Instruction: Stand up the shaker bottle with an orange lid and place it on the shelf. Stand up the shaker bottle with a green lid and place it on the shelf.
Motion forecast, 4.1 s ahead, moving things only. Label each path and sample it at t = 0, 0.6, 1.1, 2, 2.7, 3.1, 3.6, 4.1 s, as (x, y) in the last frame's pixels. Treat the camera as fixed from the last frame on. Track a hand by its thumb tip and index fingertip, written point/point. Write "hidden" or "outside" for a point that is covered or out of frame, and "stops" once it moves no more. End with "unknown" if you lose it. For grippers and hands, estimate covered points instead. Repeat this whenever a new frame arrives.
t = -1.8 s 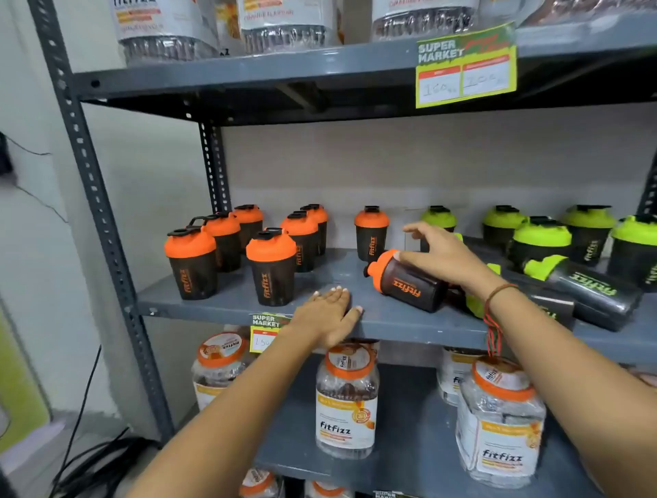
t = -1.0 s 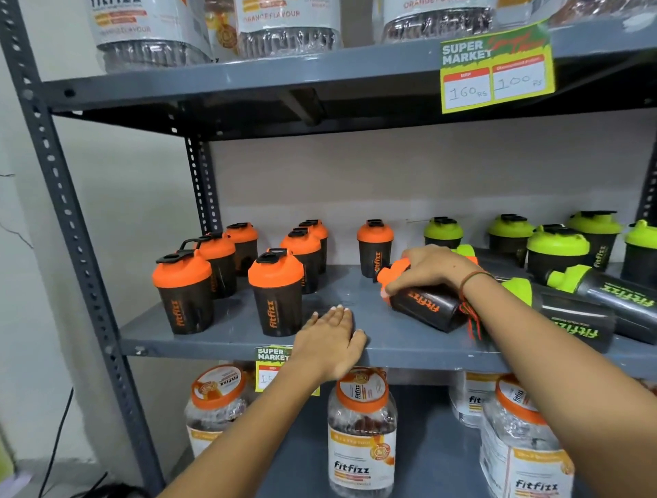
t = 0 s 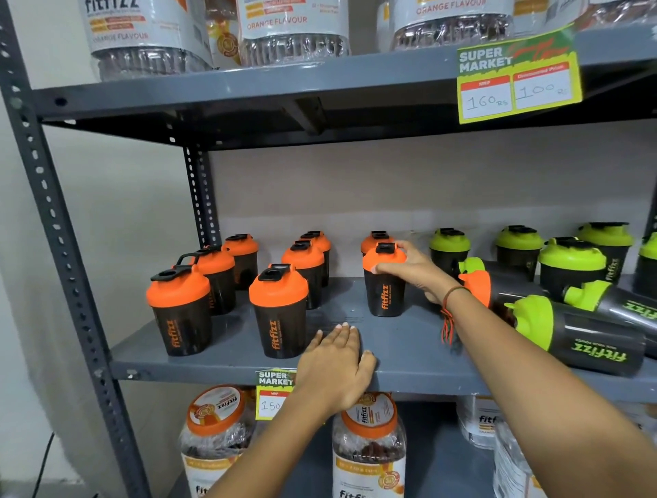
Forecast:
black shaker bottle with orange lid: (385, 280) (387, 265) stops
black shaker bottle with orange lid: (493, 291) (493, 291) (492, 302) (439, 272) (395, 309) stops
left hand: (369, 349)/(355, 323) (366, 349)/(354, 323) (370, 349)/(357, 323) (370, 348)/(357, 325) (368, 350)/(355, 325) (363, 351)/(356, 334) (472, 372)/(469, 363) (489, 351)/(465, 325)
right hand: (373, 270)/(386, 245) (426, 253)/(438, 234) (479, 324)/(475, 278) (423, 255)/(436, 244) (385, 299)/(392, 282) (388, 285)/(396, 267) (481, 231)/(482, 221) (484, 265)/(477, 238)

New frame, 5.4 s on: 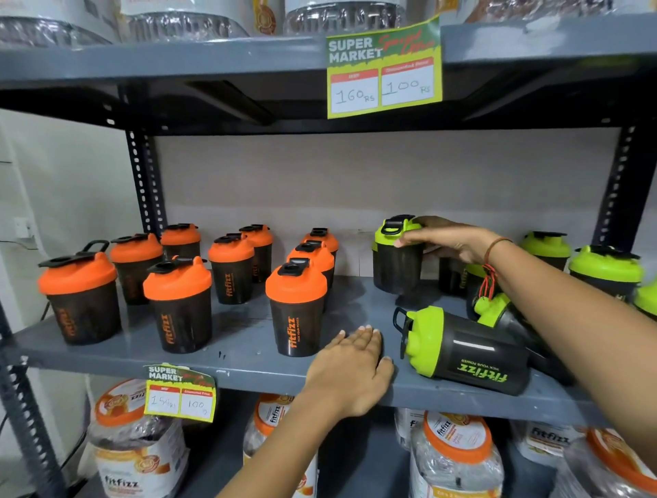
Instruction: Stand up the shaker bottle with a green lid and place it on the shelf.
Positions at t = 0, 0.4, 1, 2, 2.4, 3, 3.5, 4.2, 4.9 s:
black shaker bottle with green lid: (398, 255) (399, 275) (393, 276) (400, 288) stops
black shaker bottle with green lid: (464, 350) (464, 350) (464, 350) (457, 346) (429, 310) (401, 320) stops
black shaker bottle with green lid: (524, 334) (524, 334) (524, 334) (524, 334) (524, 334) (524, 334) (524, 334) (534, 337) (527, 319)
left hand: (387, 354)/(377, 323) (388, 355)/(380, 324) (386, 353)/(378, 322) (377, 360)/(370, 335) (373, 360)/(364, 336) (366, 361)/(360, 336) stops
right hand: (393, 244)/(394, 239) (405, 274)/(408, 245) (403, 261)/(407, 234) (437, 371)/(447, 313) (404, 314)/(429, 268) (381, 325)/(410, 278) (434, 325)/(466, 256) (510, 349)/(534, 315) (487, 324)/(542, 301)

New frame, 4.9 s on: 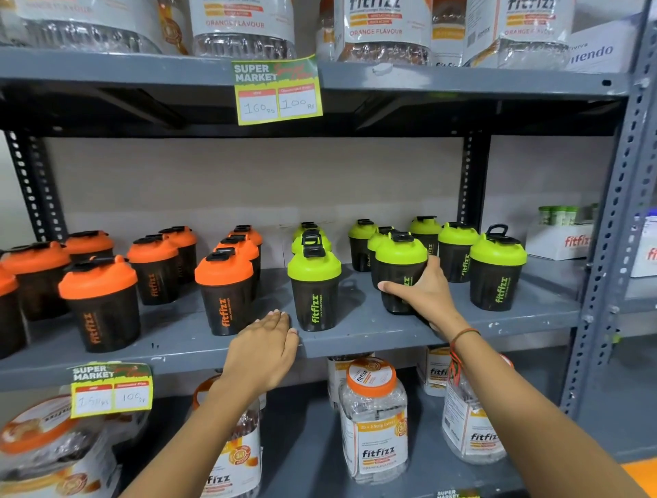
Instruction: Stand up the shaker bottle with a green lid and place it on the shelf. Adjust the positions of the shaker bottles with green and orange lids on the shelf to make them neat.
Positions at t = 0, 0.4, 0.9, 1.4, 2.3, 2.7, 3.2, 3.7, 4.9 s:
black shaker bottle with green lid: (401, 273) (400, 277) (390, 283) (390, 283) (390, 283) (390, 283) (390, 283) (390, 283) (413, 279)
left hand: (291, 327)/(286, 308) (292, 328)/(287, 310) (293, 328)/(288, 309) (294, 326)/(287, 305) (292, 326)/(286, 302) (292, 325)/(286, 301) (289, 325)/(284, 303) (304, 304)/(278, 289) (349, 312)/(311, 296)
right hand: (379, 284)/(415, 263) (378, 292)/(419, 256) (406, 207)/(422, 191) (303, 223)/(315, 210) (315, 247)/(314, 231) (316, 241)/(317, 235) (306, 224)/(319, 212) (415, 215)/(421, 210) (392, 305)/(421, 287)

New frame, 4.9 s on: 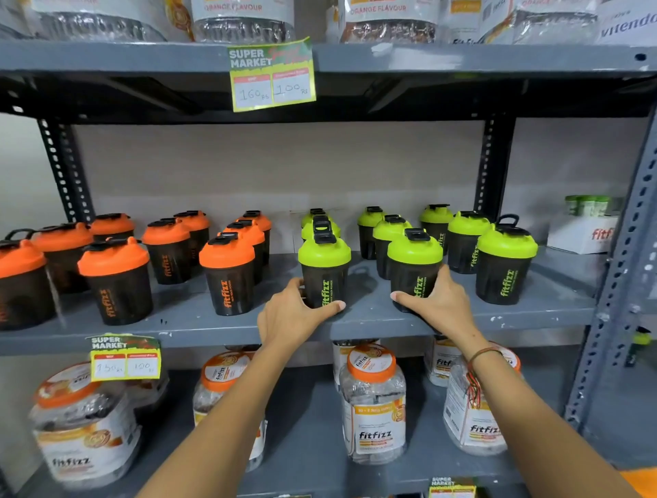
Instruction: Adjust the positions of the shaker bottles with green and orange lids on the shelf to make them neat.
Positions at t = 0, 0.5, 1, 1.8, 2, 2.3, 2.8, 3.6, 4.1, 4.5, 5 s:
black shaker bottle with orange lid: (117, 282) (117, 282) (117, 282) (119, 277) (124, 276) (129, 275) (130, 274) (131, 276) (129, 280) (129, 280) (134, 278)
left hand: (346, 299)/(311, 281) (340, 304)/(295, 274) (198, 288)/(161, 264) (138, 312)/(115, 297) (139, 305)/(118, 296) (145, 301)/(122, 291) (145, 300)/(126, 291) (139, 303)/(117, 282) outside outside (16, 311)/(20, 299)
right hand: (391, 293)/(424, 277) (406, 274)/(456, 246) (316, 244)/(350, 204) (194, 298)/(249, 274) (196, 297)/(249, 276) (197, 299)/(246, 280) (189, 303)/(243, 281) (182, 300)/(260, 256) (173, 260)/(215, 228) (79, 303)/(132, 258) (102, 309)/(155, 288)

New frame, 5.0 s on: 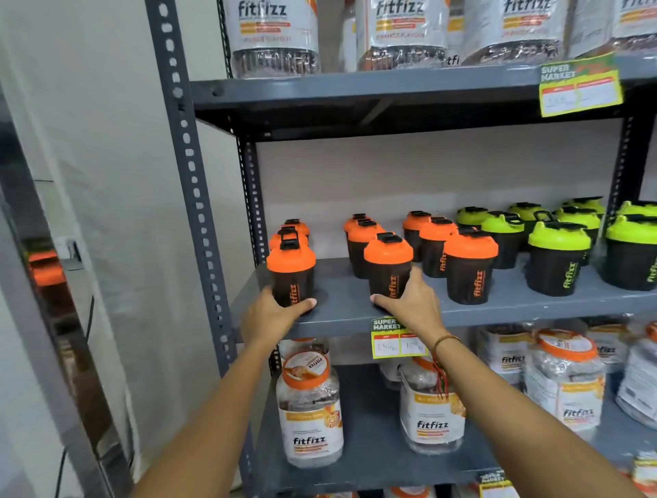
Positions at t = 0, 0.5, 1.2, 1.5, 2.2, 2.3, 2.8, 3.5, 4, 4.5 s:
left hand: (316, 298)/(287, 292) (314, 301)/(287, 296) (313, 300)/(287, 295) (303, 288)/(267, 280) (490, 290)/(446, 264) (493, 295)/(434, 269) (498, 290)/(454, 284) (597, 278)/(570, 263) outside/(591, 256) outside/(624, 269)
right hand: (371, 296)/(402, 278) (368, 296)/(399, 280) (368, 297)/(399, 282) (366, 296)/(403, 266) (560, 260)/(585, 248) (561, 265)/(605, 245) (542, 282)/(567, 273) (646, 255)/(650, 253) outside outside

